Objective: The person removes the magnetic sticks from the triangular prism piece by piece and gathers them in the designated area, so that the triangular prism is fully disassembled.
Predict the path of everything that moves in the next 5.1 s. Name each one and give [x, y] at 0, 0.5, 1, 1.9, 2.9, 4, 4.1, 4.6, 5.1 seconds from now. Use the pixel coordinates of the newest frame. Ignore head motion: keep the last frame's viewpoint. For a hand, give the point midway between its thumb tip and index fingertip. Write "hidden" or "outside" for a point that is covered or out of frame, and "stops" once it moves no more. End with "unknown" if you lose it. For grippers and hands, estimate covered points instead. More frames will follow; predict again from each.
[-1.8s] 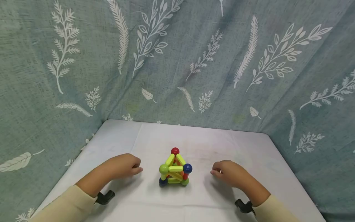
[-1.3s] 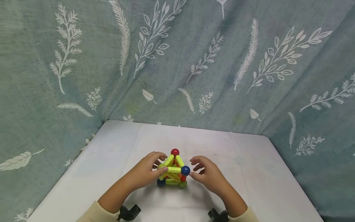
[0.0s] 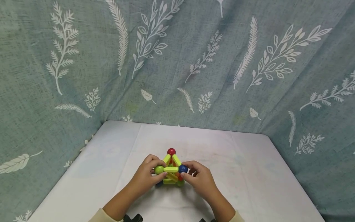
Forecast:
blue magnetic ball: [183, 169] [184, 169] [182, 170] [182, 171] [184, 168] [201, 164] [203, 164] [205, 159] [205, 158]
left hand: [161, 170] [161, 170] [162, 170] [161, 170] [161, 170] [156, 176] stops
right hand: [174, 168] [175, 167] [174, 168] [173, 169] [177, 166] [193, 162] [195, 162] [197, 158] [198, 157]

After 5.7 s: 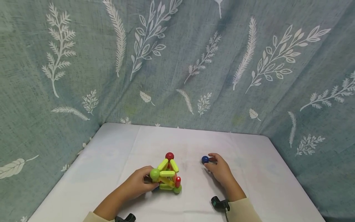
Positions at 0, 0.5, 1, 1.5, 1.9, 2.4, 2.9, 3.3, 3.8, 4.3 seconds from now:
short lime-green magnetic stick: [167, 174] [167, 174] [167, 174] [167, 174] [168, 174] [168, 174] [169, 173] [171, 171] [177, 168] [191, 160]
right hand: [199, 159] [187, 159] [168, 170] [165, 175] [163, 174] [164, 173] [165, 171] [167, 170] [173, 167] [187, 159]

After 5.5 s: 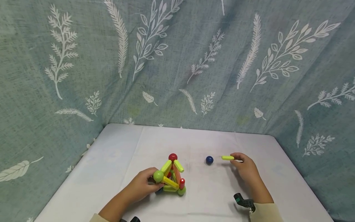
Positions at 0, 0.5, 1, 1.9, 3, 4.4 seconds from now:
right hand: [223, 158] [228, 161] [229, 161] [196, 158] [178, 165] [177, 168]

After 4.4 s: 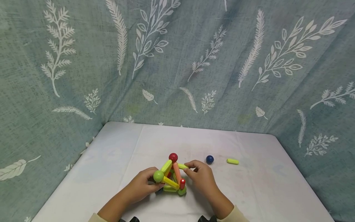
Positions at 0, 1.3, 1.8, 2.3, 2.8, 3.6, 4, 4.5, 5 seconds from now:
short lime-green magnetic stick: [183, 166] [222, 161] [238, 167] stops
red magnetic ball: [173, 157] [173, 157] [173, 157] [173, 157] [173, 157] [179, 165] stops
right hand: [177, 167] [218, 162] [234, 166] [236, 167] [235, 166] [183, 167] [171, 166] stops

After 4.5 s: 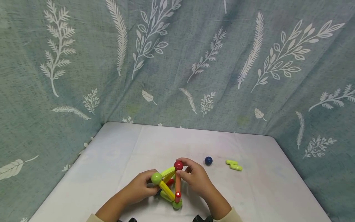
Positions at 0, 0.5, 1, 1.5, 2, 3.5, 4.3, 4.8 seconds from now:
red magnetic ball: [178, 165] [178, 165] [178, 164] [179, 162] [179, 163] [194, 159] [204, 159] [202, 158]
left hand: [155, 185] [155, 186] [156, 186] [157, 186] [157, 186] [159, 177] stops
right hand: [169, 166] [168, 165] [169, 164] [171, 162] [170, 163] [186, 159] [197, 158] [195, 157]

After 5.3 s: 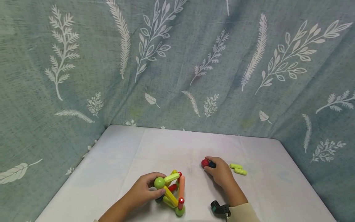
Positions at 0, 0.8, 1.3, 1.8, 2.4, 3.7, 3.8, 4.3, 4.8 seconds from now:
short lime-green magnetic stick: [172, 178] [172, 178] [172, 178] [173, 178] [180, 172] [229, 175] [233, 175] [239, 178] [238, 178]
left hand: [161, 183] [161, 183] [161, 184] [161, 184] [161, 185] [158, 191] stops
right hand: [198, 162] [173, 170] [168, 178] [169, 177] [175, 172] [225, 175] [228, 175] [235, 179] [232, 174]

